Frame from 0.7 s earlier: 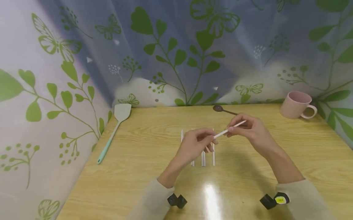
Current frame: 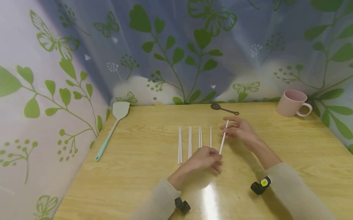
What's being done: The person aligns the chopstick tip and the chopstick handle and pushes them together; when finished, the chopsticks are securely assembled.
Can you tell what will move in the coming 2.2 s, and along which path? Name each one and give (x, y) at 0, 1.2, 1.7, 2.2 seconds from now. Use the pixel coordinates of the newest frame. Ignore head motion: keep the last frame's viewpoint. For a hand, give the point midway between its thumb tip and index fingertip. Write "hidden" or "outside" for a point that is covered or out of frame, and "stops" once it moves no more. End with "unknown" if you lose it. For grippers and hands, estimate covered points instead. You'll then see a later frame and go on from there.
white chopstick: (223, 138) (216, 143) stops
right hand: (222, 123) (216, 125) (215, 126) (214, 127)

